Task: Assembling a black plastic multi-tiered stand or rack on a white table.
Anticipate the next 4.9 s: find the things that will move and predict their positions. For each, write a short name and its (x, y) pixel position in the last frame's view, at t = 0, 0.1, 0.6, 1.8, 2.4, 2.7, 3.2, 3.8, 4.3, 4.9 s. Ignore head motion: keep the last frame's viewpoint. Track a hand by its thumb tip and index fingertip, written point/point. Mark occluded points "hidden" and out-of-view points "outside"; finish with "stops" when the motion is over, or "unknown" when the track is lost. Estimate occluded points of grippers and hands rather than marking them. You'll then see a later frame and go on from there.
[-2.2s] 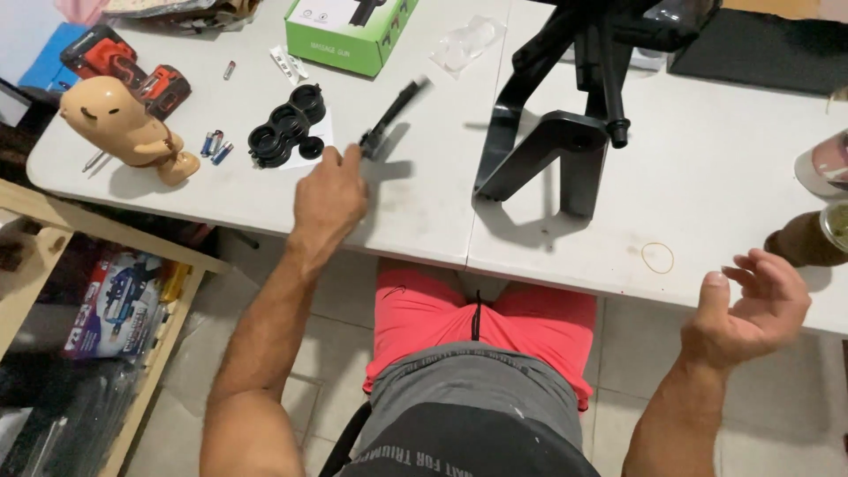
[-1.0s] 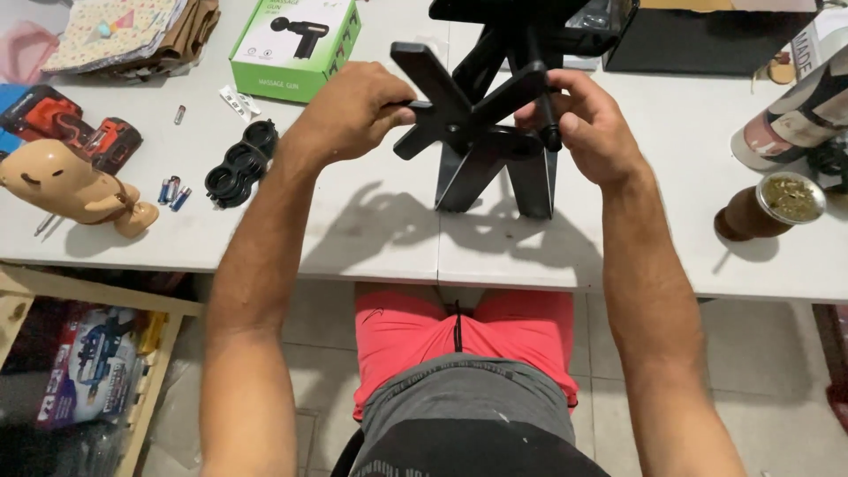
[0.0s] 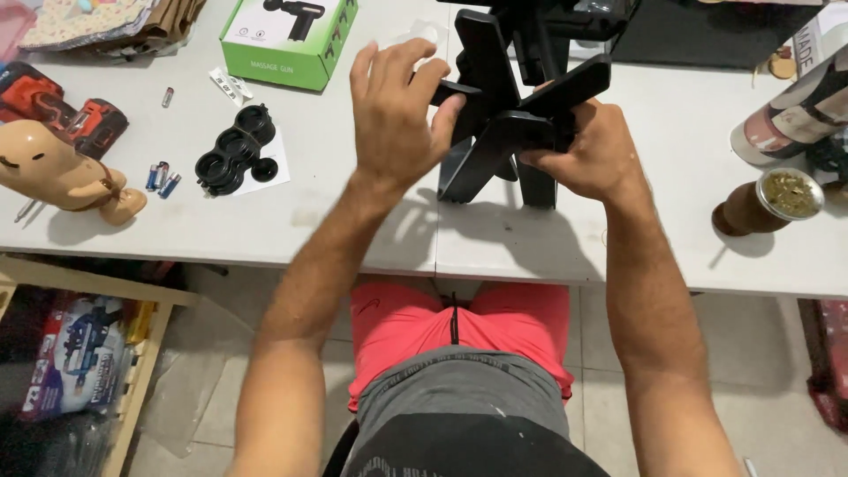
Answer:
black plastic stand with axle and spoked wheel: (527, 126) (527, 127) (531, 90) (547, 79) (550, 102) (544, 100) (554, 94) (530, 103) (524, 106) (518, 111)
black plastic six-spoke wheel: (497, 106) (496, 110) (459, 100) (469, 90) (466, 83) (468, 98) (441, 106) (416, 90) (411, 90) (406, 92)
left hand: (460, 102)/(445, 86) (469, 125)/(457, 107) (452, 151)/(441, 88) (470, 142)/(487, 145) (463, 96)/(494, 104) (452, 103)/(500, 120) (425, 111)/(458, 128) (408, 122)/(440, 138) (400, 119)/(430, 151) (394, 118)/(425, 145)
right hand: (528, 157)/(534, 120) (521, 154)/(530, 127) (485, 150)/(507, 130) (488, 140)/(517, 125) (481, 152)/(515, 133) (495, 172)/(501, 125) (486, 120)/(489, 105) (479, 108)/(501, 105) (479, 110)/(498, 110) (487, 104)/(501, 106)

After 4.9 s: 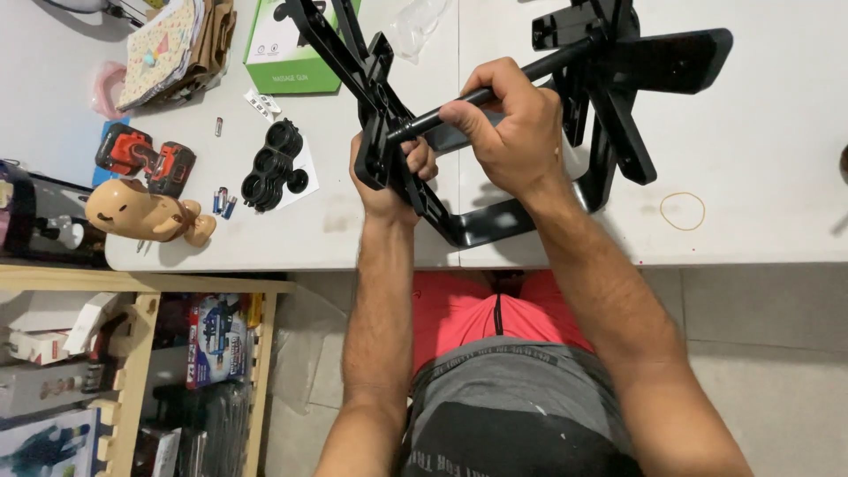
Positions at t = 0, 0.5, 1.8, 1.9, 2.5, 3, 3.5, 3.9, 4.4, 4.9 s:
black plastic stand with axle and spoked wheel: (510, 86) (509, 66) (507, 78) (509, 74) (502, 67) (504, 55) (508, 54) (504, 55) (511, 57) (522, 40)
black plastic six-spoke wheel: (374, 99) (382, 93) (382, 101) (382, 101) (384, 105) (386, 101) (389, 98) (387, 105) (402, 112) (422, 109)
left hand: (370, 128)/(404, 151) (382, 133)/(409, 147) (377, 122)/(410, 133) (377, 122)/(412, 138) (387, 115)/(397, 130) (389, 113)/(399, 132) (394, 112)/(418, 103) (367, 119)/(397, 145) (391, 138)/(375, 75) (448, 170)/(381, 85)
right hand: (441, 105)/(469, 97) (442, 70)/(473, 71) (445, 77)/(467, 79) (440, 82)/(464, 78) (401, 100)/(432, 83) (398, 93)/(432, 69) (400, 89)/(432, 67) (430, 85)/(427, 72) (441, 92)/(441, 90) (452, 86)/(451, 79)

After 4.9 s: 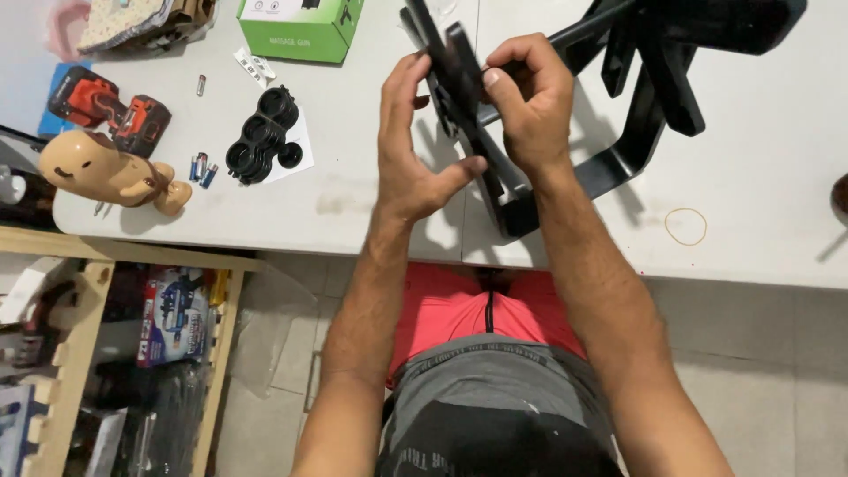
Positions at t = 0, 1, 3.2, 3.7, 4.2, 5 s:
black plastic stand with axle and spoked wheel: (580, 33) (559, 49) (532, 73) (504, 90) (520, 80) (445, 89)
black plastic six-spoke wheel: (461, 93) (550, 94) (546, 16) (518, 25) (532, 27) (440, 85)
left hand: (485, 160)/(423, 61) (543, 117)/(459, 6) unknown
right hand: (492, 72)/(493, 65) (532, 146)/(546, 119) (551, 35)/(625, 81) (510, 47)/(551, 81) (542, 47)/(554, 5) (468, 104)/(510, 112)

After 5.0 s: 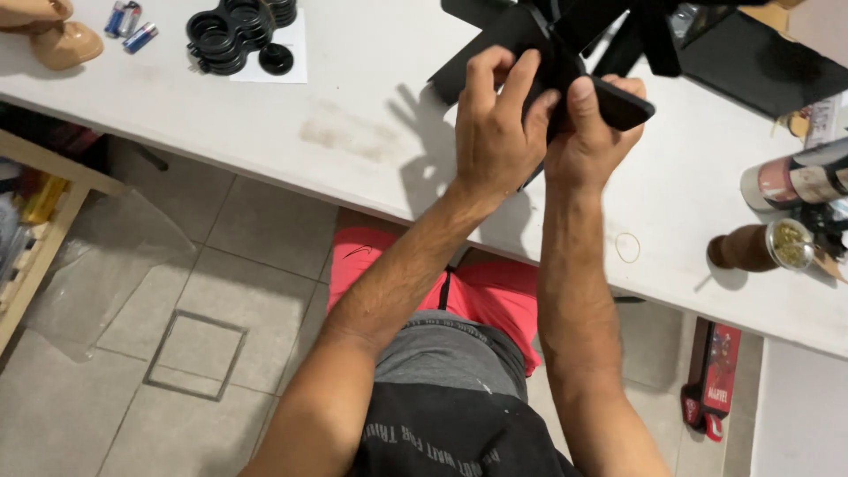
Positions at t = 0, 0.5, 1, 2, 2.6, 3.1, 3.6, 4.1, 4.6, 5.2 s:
black plastic stand with axle and spoked wheel: (570, 60) (608, 51) (619, 62) (612, 57) (597, 53) (597, 49) (620, 61) (614, 76) (614, 67) (633, 72)
black plastic six-spoke wheel: (567, 53) (513, 36) (517, 18) (535, 32) (543, 40) (541, 36) (539, 41) (541, 57) (549, 50) (548, 53)
left hand: (549, 89)/(534, 54) (519, 75)/(491, 32) (516, 76)/(500, 26) (532, 116)/(513, 40) (541, 122)/(513, 64) (529, 109)/(509, 57) (527, 91)/(509, 52) (513, 82)/(502, 35) (524, 76)/(512, 37) (530, 96)/(512, 49)
right hand: (583, 83)/(607, 106) (562, 138)/(530, 105) (609, 47)/(577, 45) (619, 55)/(589, 57) (633, 54)/(596, 53) (630, 50)/(597, 49) (637, 65)/(610, 67) (641, 85)/(609, 78) (644, 71)/(608, 72) (636, 90)/(608, 68)

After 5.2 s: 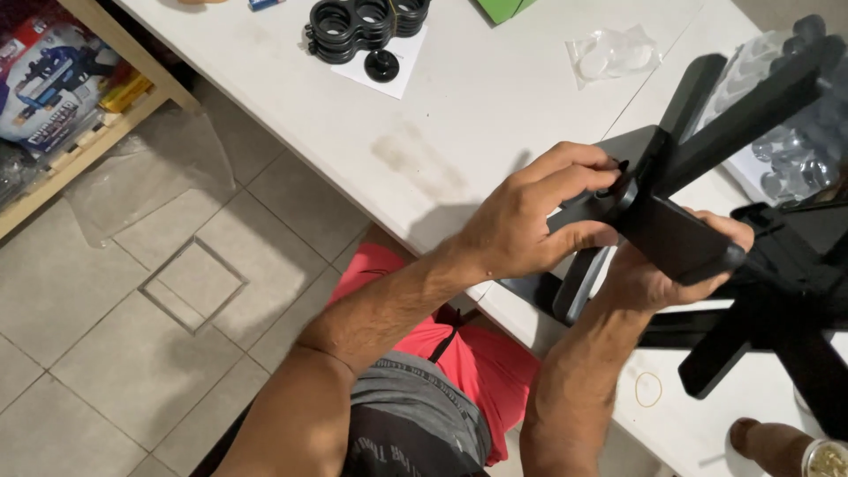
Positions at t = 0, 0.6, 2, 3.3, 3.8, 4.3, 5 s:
black plastic stand with axle and spoked wheel: (735, 258) (697, 221) (705, 227) (798, 150) (794, 135) (810, 134) (804, 129)
black plastic six-spoke wheel: (649, 192) (656, 187) (653, 194) (683, 146) (678, 138) (687, 139) (692, 140)
small round black end cap: (382, 65) (382, 65) (448, 166) (689, 118) (695, 106) (698, 112) (684, 119)
left hand: (613, 236)/(614, 179) (582, 248)/(594, 202) (462, 178)/(463, 164) (699, 134)/(715, 100) (702, 108)/(726, 91) (698, 110)/(727, 97) (682, 115)/(708, 99)
right hand: (728, 270)/(706, 227) (746, 239)/(713, 218) (734, 238)/(690, 242) (801, 134)/(760, 133) (795, 125)/(748, 122) (757, 133)/(764, 124) (780, 123)/(763, 121)

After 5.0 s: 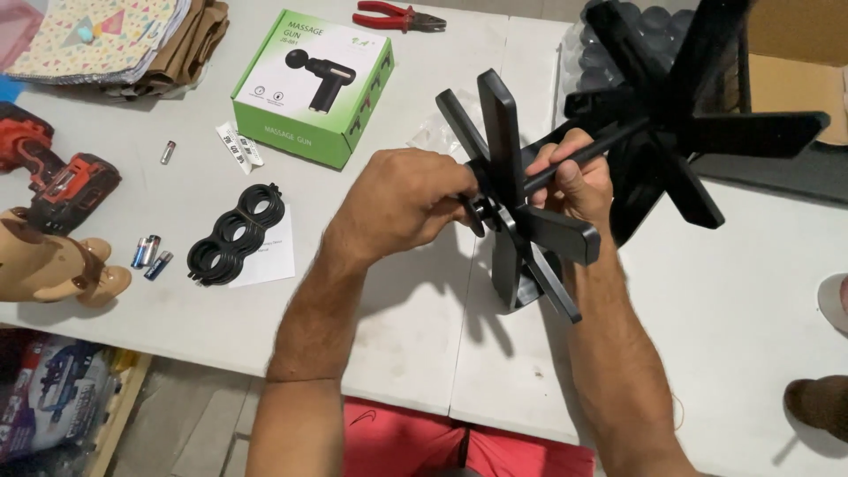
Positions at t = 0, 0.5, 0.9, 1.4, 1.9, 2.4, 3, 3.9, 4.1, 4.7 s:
black plastic stand with axle and spoked wheel: (590, 152) (592, 152) (589, 149) (605, 147) (599, 154) (600, 152) (612, 146) (610, 138) (596, 146) (596, 147)
black plastic six-spoke wheel: (510, 205) (515, 205) (514, 208) (527, 206) stops
small round black end cap: (476, 212) (481, 211) (478, 213) (487, 210) (491, 211) (493, 206) (492, 214) stops
left hand: (470, 211)/(472, 198) (478, 209)/(475, 202) (476, 212)/(480, 201) (497, 208)/(500, 155) (505, 207)/(482, 205) (498, 183)/(479, 204) stops
right hand: (564, 161)/(557, 159) (572, 156)/(557, 157) (559, 171)/(547, 165) (516, 190)/(527, 175) (555, 186)/(555, 169) (549, 183)/(546, 168) (545, 187)/(534, 174) (512, 178)/(527, 175) (553, 175)/(534, 174) (547, 182)/(538, 171)

